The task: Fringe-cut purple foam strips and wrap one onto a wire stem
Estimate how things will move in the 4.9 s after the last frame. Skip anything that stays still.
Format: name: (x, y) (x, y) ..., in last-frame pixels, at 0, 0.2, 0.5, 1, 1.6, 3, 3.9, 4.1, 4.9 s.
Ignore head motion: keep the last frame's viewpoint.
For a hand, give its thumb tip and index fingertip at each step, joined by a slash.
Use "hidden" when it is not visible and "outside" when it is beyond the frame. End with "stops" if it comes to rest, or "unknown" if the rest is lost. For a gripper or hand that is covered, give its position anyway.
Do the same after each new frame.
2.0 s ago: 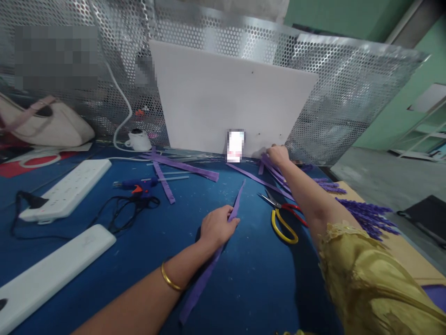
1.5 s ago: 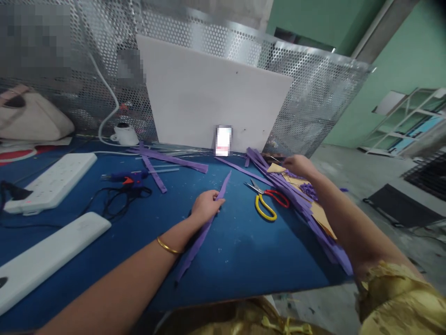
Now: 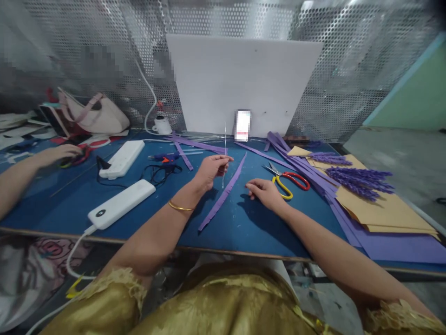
fringed purple foam strip: (223, 197) (223, 197) (223, 197) (226, 196) (229, 216) (228, 212) (228, 216) (228, 218) (224, 220)
thin wire stem: (225, 156) (246, 178) (249, 196) (258, 190) (259, 191) (255, 184) stops
left hand: (231, 161)/(234, 163) (244, 178)/(245, 180) (252, 182)/(248, 188) (249, 168)/(247, 168) (254, 183)/(251, 183) (254, 184)/(252, 184) (253, 184)/(257, 183) (256, 188)/(260, 188) (253, 179)/(253, 185)
right hand: (244, 186)/(243, 184) (247, 180)/(246, 177) (250, 177)/(249, 174) (256, 172)/(256, 168) (245, 185)/(251, 187) (279, 163)/(278, 164) (371, 208)/(382, 190) (274, 185)/(271, 171) (272, 158)/(276, 164)

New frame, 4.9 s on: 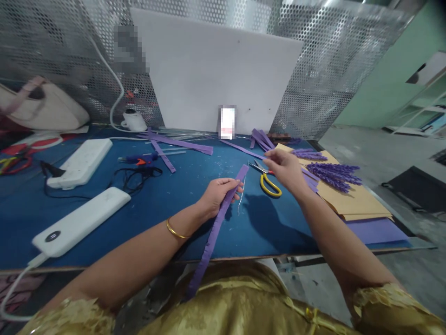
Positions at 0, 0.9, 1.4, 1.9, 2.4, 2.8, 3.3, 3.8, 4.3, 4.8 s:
fringed purple foam strip: (216, 228) hidden hidden (213, 225) (196, 233) (191, 234) (216, 214) stops
blue hot glue gun: (141, 159) (138, 160) (139, 157) (153, 116) (255, 139) (279, 147) (267, 152) (256, 157) (256, 162) (253, 163)
right hand: (262, 158)/(265, 163) (139, 161)/(144, 157) (138, 150)/(144, 151) (148, 122)/(146, 126) (254, 145)/(251, 146) (280, 150)/(272, 162) (271, 152)/(267, 167) (263, 159)/(258, 174) (260, 159)/(256, 174) (259, 161)/(256, 175)

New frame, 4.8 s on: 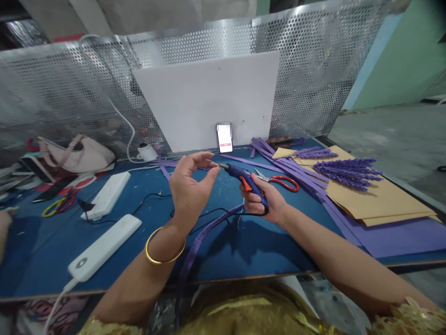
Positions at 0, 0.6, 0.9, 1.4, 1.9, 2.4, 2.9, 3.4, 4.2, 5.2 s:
left hand: (217, 166)/(212, 156) (217, 168)/(212, 157) (213, 167)/(208, 157) (159, 153)/(150, 148) (192, 168)/(189, 166) (209, 176)/(210, 170) (202, 175)/(199, 173) (202, 172)/(200, 178) (209, 180)/(209, 177) (196, 175)/(196, 175)
right hand: (249, 173)/(246, 189) (250, 174)/(246, 190) (249, 174)/(247, 190) (250, 174)/(244, 188) (248, 176)/(245, 190) (246, 177)/(248, 195) (246, 177)/(248, 194) (246, 176)/(250, 194) (244, 178)/(250, 200) (246, 176)/(249, 194)

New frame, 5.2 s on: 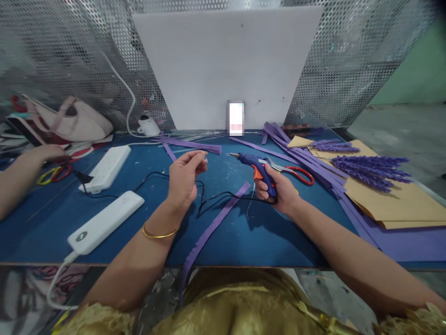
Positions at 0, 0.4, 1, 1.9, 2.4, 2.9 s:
left hand: (208, 155)/(207, 156) (215, 156)/(212, 166) (223, 163)/(215, 166) (203, 148)/(200, 159) (146, 127)/(145, 125) (150, 144)/(148, 141)

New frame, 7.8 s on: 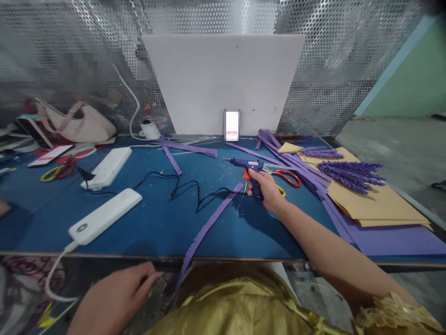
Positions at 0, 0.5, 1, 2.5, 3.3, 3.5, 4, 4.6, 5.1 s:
fringed purple foam strip: (204, 229) (201, 235) (200, 235) (212, 219) (217, 221) (216, 224) (217, 224) (211, 226) (211, 226)
blue hot glue gun: (247, 165) (264, 155) (266, 153) (263, 163) (262, 164) (257, 167) (256, 169) (239, 182) (241, 187)
right hand: (247, 169)/(252, 181) (263, 158)/(262, 169) (262, 158)/(261, 164) (249, 170)/(253, 172) (249, 171)/(254, 173) (245, 175)/(251, 177) (246, 174)/(250, 181) (247, 192)/(242, 181) (249, 189)/(241, 181)

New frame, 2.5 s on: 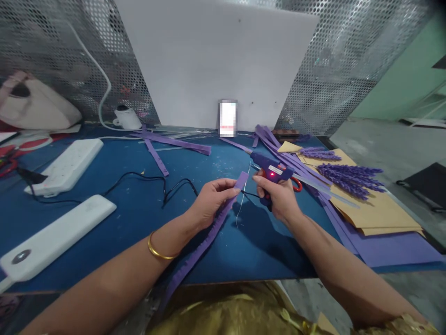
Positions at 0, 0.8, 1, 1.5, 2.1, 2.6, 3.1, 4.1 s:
blue hot glue gun: (270, 168) (268, 169) (261, 172) (259, 174) (237, 185) (240, 193) (240, 204) (240, 204)
left hand: (244, 192)/(243, 186) (232, 178)/(232, 174) (230, 182)/(232, 178) (231, 178)/(231, 180) (228, 172)/(224, 171) (228, 176)/(233, 172) (232, 174)/(247, 176) (231, 173)/(247, 178)
right hand: (253, 177)/(257, 178) (253, 177)/(258, 179) (247, 181)/(254, 183) (248, 180)/(252, 187) (246, 197)/(239, 185) (249, 196)/(240, 186) (246, 186)/(244, 181) (253, 180)/(256, 188)

